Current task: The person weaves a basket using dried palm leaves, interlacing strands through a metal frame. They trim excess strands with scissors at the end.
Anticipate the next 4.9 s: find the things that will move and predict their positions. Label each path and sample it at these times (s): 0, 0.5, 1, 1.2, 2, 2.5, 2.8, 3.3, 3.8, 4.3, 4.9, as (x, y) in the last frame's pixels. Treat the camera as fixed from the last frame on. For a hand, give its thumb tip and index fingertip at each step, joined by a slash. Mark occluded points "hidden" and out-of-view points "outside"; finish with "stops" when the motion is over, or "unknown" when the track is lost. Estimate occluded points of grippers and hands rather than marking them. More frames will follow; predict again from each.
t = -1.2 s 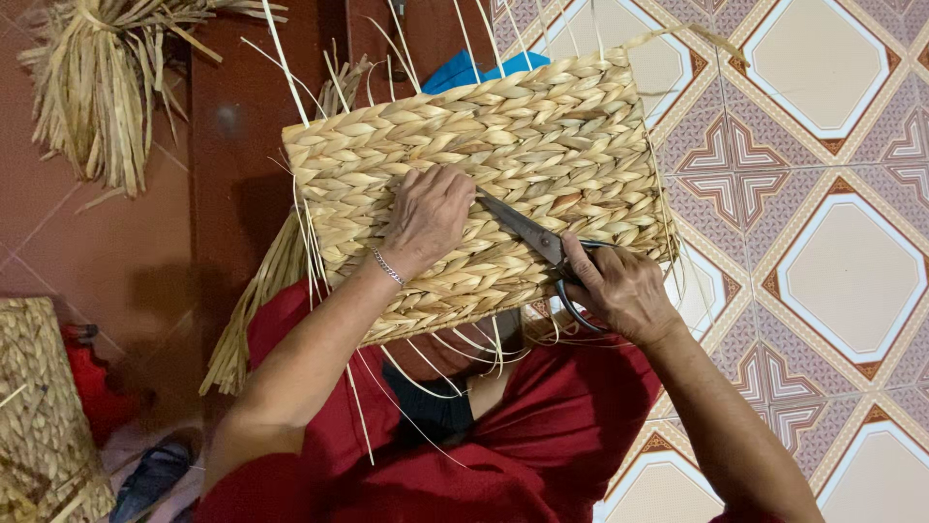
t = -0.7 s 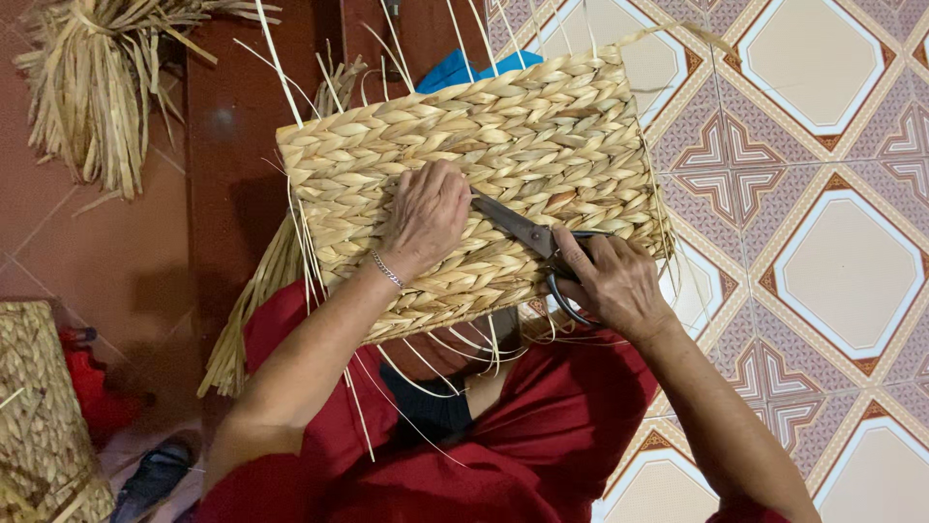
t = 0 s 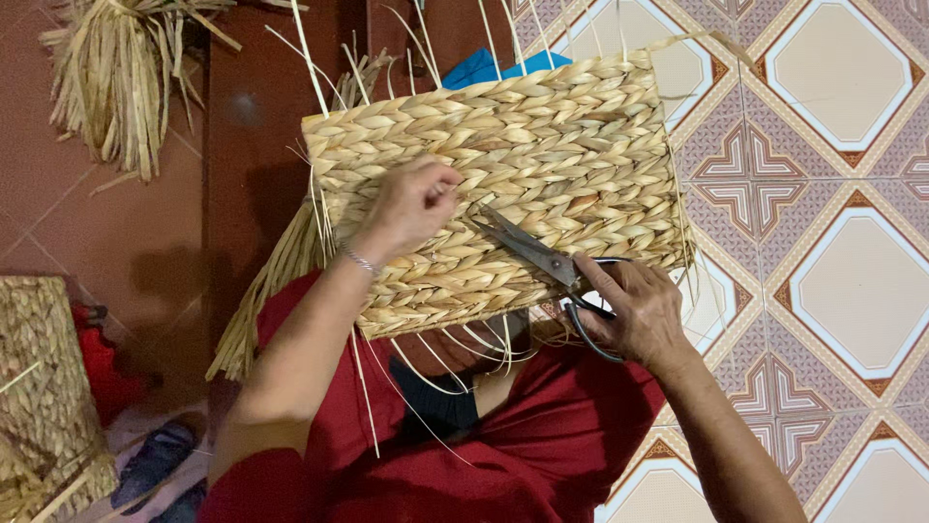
large metal scissors with black handles: (560, 269) (536, 257) (562, 262) (553, 259) (558, 255) (578, 261) (575, 274) (556, 265) (549, 257) stops
left hand: (452, 194)/(458, 191) (451, 192)/(453, 190) (455, 202)/(457, 198) (453, 199)/(455, 198) (461, 206)/(459, 202) (461, 199)/(457, 194) (474, 214)/(468, 208) (467, 191)/(459, 195) (465, 190)/(459, 195) (463, 204)/(461, 199) (462, 205)/(455, 197)
right hand: (578, 308)/(580, 254) (558, 296)/(552, 241) (587, 304)/(577, 256) (580, 301)/(567, 256) (589, 294)/(565, 249) (601, 301)/(592, 259) (603, 316)/(595, 271) (581, 310)/(572, 263) (580, 297)/(561, 251) stops

